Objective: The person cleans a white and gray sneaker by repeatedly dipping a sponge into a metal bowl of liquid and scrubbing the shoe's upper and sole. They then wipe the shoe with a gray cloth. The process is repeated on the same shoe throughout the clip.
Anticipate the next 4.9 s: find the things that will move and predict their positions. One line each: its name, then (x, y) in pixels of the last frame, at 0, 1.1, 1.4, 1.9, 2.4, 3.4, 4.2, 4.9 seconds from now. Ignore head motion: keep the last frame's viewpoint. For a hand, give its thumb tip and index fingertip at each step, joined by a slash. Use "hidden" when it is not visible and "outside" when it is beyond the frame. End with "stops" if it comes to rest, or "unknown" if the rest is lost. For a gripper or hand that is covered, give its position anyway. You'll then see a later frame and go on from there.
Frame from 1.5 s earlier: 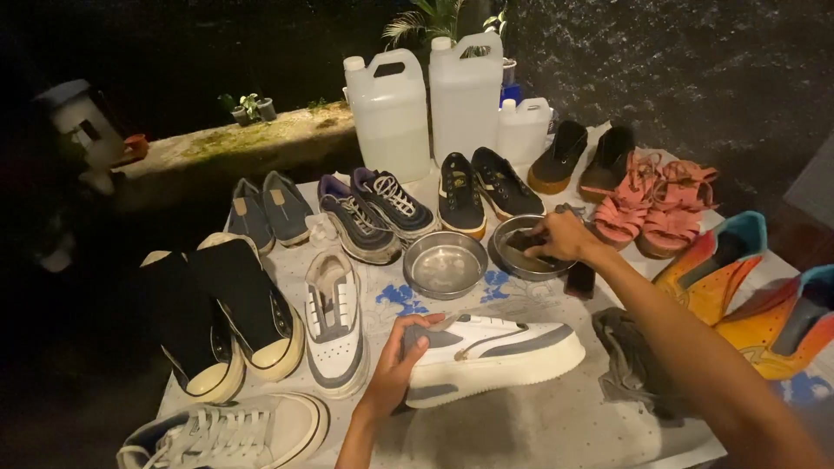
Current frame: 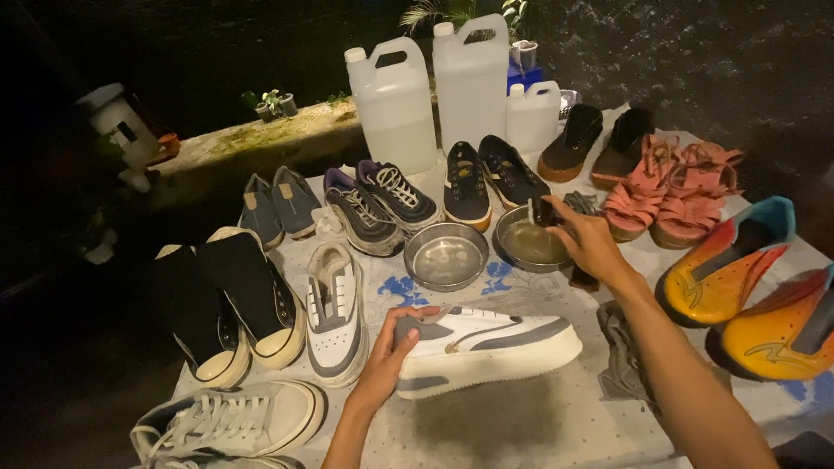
black scrubbing brush: (542, 212) (541, 212) (549, 204) (537, 207) (547, 197) (537, 199) (535, 194) (549, 195)
right hand: (549, 229)/(545, 194) (547, 231)/(546, 197) (548, 223)/(556, 189) (539, 226)/(540, 192) (549, 215)/(555, 182) (547, 219)/(542, 186) (538, 214)/(533, 182) (545, 216)/(557, 173)

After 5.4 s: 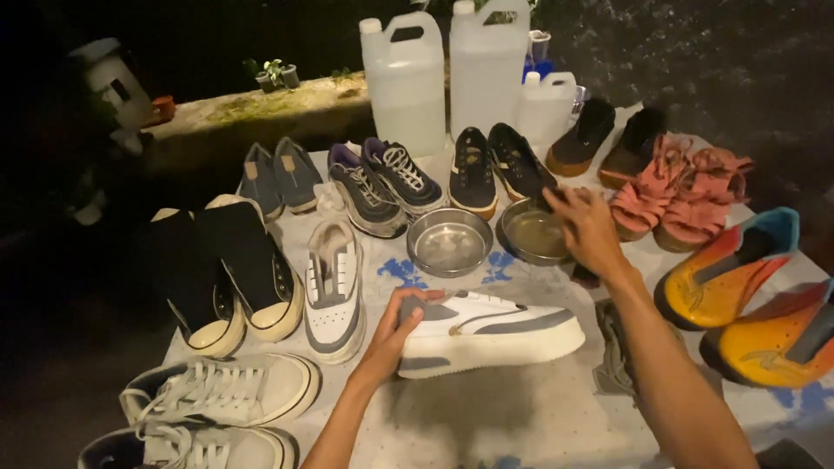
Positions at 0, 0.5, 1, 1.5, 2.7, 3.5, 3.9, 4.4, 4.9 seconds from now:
right hand: (566, 223)/(543, 188) (570, 211)/(563, 179) (562, 212)/(557, 181) (559, 215)/(552, 187) stops

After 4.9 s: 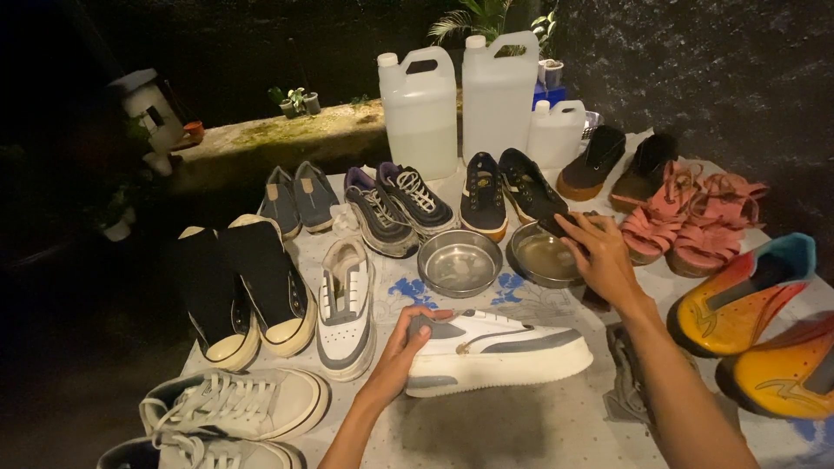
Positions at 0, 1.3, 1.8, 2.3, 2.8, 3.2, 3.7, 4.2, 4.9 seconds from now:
white and gray sneaker: (496, 352) (470, 362) (483, 368) (484, 368) (487, 363) (490, 362) (491, 362) (488, 362) (484, 362)
black scrubbing brush: (554, 223) (550, 334) (517, 363) (501, 380) (527, 349) (507, 367) (508, 369) (498, 377) (530, 342)
left hand: (428, 326)/(435, 319) (436, 346)/(432, 342) (440, 367)/(436, 370) (439, 371)/(439, 364) (443, 373)/(440, 361) (443, 373)/(438, 367) stops
right hand: (564, 242)/(556, 213) (535, 328)/(559, 295) (495, 403)/(535, 324) (485, 418)/(501, 358) (506, 386)/(527, 330) (484, 401)/(506, 344) (483, 406)/(504, 350) (479, 414)/(495, 357) (501, 368)/(523, 314)

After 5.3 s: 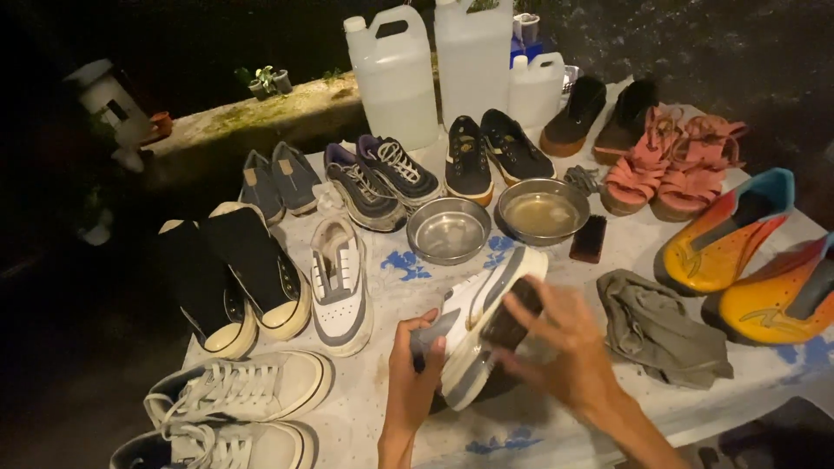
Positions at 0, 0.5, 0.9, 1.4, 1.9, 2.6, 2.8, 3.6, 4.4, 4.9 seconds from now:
black scrubbing brush: (512, 315) (504, 326) (522, 298) (516, 299) (499, 318) (493, 317) (500, 303) (507, 301) (517, 289) (524, 274)
right hand: (498, 350)/(510, 293) (494, 369)/(495, 311) (502, 333)/(517, 279) (501, 338)/(513, 282) (484, 354)/(495, 290) (478, 359)/(484, 298) (481, 345)/(491, 282) (489, 343)/(498, 279) (496, 321)/(513, 265) (508, 305)/(519, 254)

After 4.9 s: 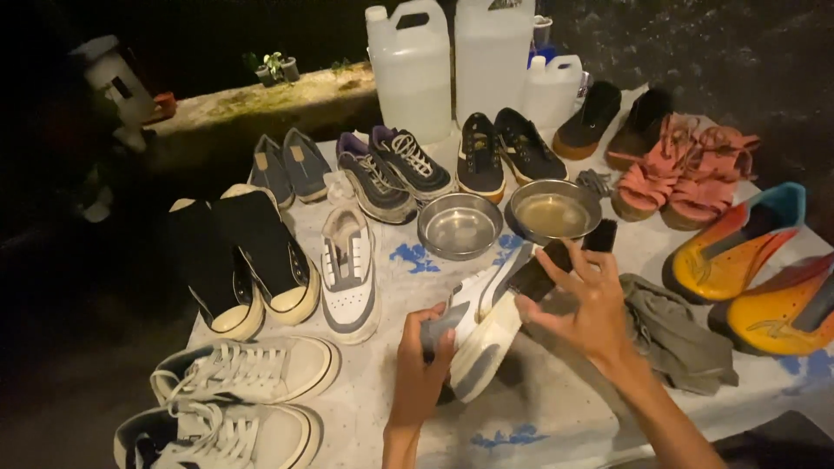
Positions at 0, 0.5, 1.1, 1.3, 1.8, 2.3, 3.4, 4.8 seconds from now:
black scrubbing brush: (540, 272) (532, 296) (540, 281) (524, 311) (510, 320) (533, 279) (517, 291) (491, 348)
right hand: (520, 302)/(536, 252) (518, 338)/(525, 277) (520, 315)/(538, 266) (509, 353)/(521, 294) (496, 357)/(504, 301) (512, 313)/(531, 258) (498, 327)/(510, 271) (467, 388)/(488, 334)

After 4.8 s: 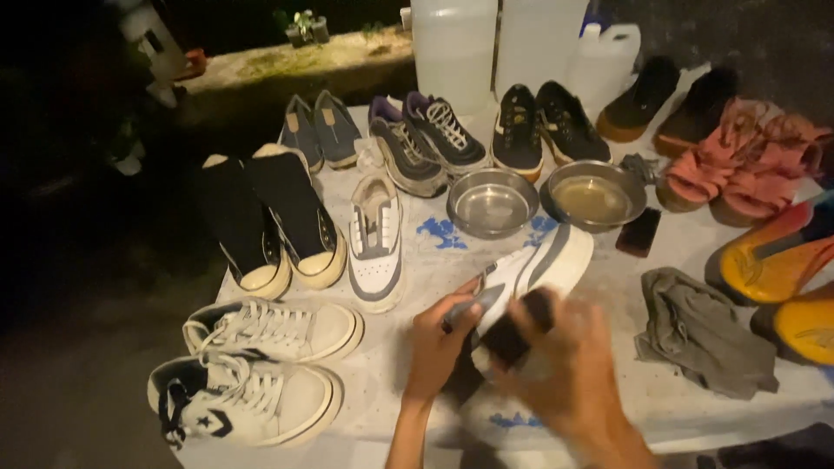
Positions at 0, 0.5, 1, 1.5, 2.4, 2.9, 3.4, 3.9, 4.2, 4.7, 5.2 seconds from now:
black scrubbing brush: (517, 328) (520, 318) (523, 321) (531, 311) (513, 337) (510, 337) (513, 350) (520, 351) (524, 349) (528, 334) (528, 325)
right hand: (489, 366)/(515, 314) (502, 349)/(515, 286) (506, 352)/(520, 292) (506, 346)/(523, 287) (492, 370)/(510, 313) (494, 372)/(508, 310) (501, 392)/(515, 316) (501, 390)/(524, 319) (502, 384)/(517, 330) (511, 372)/(528, 312) (519, 369)/(527, 305)

